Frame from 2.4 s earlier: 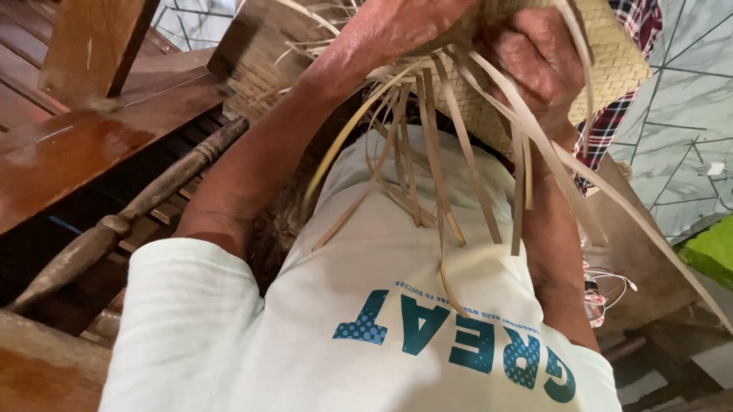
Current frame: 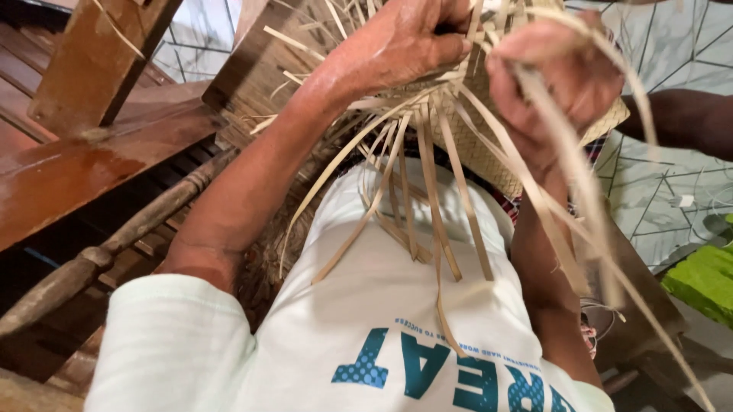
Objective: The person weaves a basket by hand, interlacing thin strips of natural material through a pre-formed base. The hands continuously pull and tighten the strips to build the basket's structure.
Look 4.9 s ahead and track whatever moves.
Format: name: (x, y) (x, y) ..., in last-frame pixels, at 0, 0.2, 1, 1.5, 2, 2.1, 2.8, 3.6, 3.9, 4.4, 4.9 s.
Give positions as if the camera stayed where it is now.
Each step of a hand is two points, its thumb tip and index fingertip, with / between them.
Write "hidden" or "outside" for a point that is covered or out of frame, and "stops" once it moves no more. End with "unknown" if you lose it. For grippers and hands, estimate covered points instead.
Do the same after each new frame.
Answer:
partly woven straw basket with loose strips: (487, 92) (492, 84) (498, 77) (499, 63) (494, 76) (490, 72) (503, 79) (516, 80) (515, 80) (515, 78) (525, 67)
left hand: (459, 45)/(442, 47) (466, 38)/(445, 48) (489, 16)/(475, 39) (502, 9)/(493, 29) (490, 18)/(489, 30) (486, 15)/(488, 29) (494, 25)/(492, 37) (487, 32)/(497, 50) (482, 35)/(492, 52) (500, 34)/(486, 52) (494, 29)/(498, 38)
right hand: (528, 53)/(518, 52) (488, 128)/(484, 85) (510, 95)/(508, 55) outside (502, 31)/(502, 34) (503, 15)/(504, 20) (505, 47)/outside (498, 42)/(518, 23) (514, 34)/(529, 19) outside/(527, 6) outside

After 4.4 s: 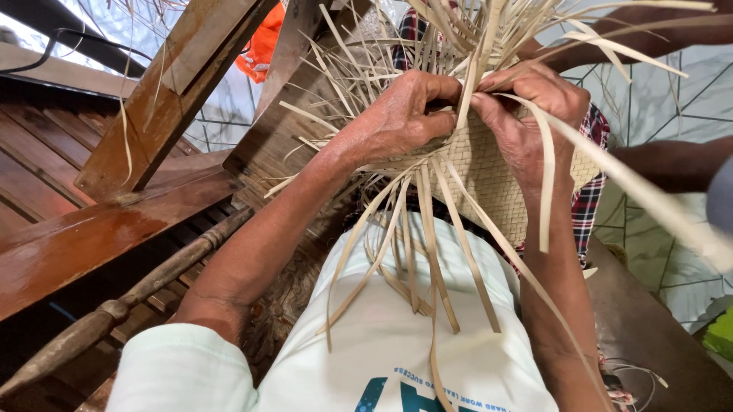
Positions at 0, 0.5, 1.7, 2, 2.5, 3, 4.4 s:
partly woven straw basket with loose strips: (479, 149) (486, 140) (497, 135) (500, 137) (500, 135) (501, 132) (501, 128)
left hand: (461, 118)/(451, 131) (457, 114)/(461, 121) (478, 116)/(455, 129) (477, 115)/(463, 126) (462, 118)/(465, 119) (456, 113)/(455, 111) (454, 116)/(453, 101)
right hand: (465, 92)/(483, 96) (474, 84)/(482, 82) (469, 179)/(462, 166) (489, 152)/(479, 142) (478, 132)/(471, 121) (478, 132)/(473, 120) (464, 146)/(472, 113)

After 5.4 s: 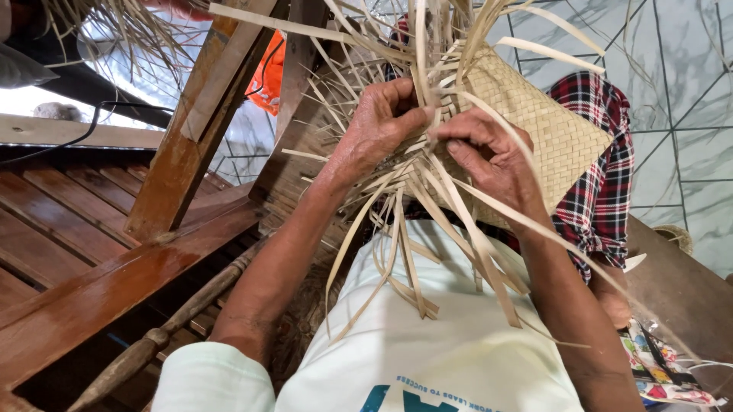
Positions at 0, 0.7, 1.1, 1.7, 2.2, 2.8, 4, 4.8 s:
left hand: (437, 113)/(435, 111) (439, 108)/(438, 123) (443, 110)/(437, 126) (439, 108)/(439, 128) (437, 107)/(437, 123) (439, 100)/(439, 120) (439, 113)/(445, 121) (432, 133)/(448, 124)
right hand: (442, 143)/(431, 129) (462, 125)/(463, 105) (450, 126)/(453, 107) (452, 127)/(448, 127) (458, 123)/(442, 120) (457, 140)/(448, 126) (447, 144)/(446, 144) (453, 136)/(447, 133)

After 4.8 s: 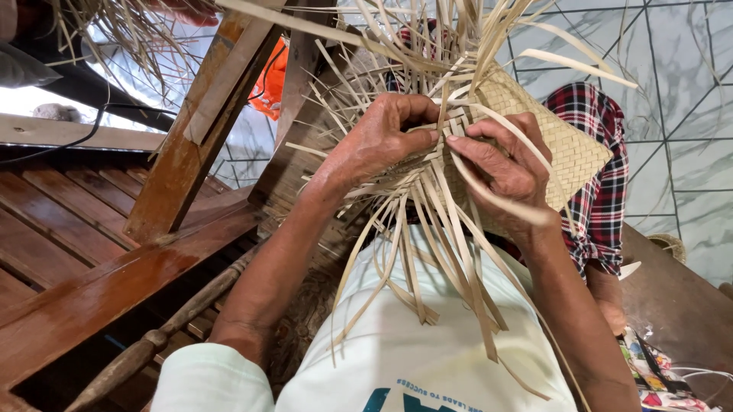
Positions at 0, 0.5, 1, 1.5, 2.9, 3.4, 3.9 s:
left hand: (434, 139)/(449, 131) (435, 145)/(448, 134) (430, 139)/(445, 136) (439, 128)/(451, 134) (442, 133)/(444, 142) (438, 124)/(443, 142) (432, 135)/(451, 134)
right hand: (454, 143)/(449, 139) (464, 134)/(463, 126) (448, 156)/(444, 141) (481, 144)/(468, 127) (441, 108)/(458, 106) (458, 136)/(460, 139) (464, 128)/(467, 111)

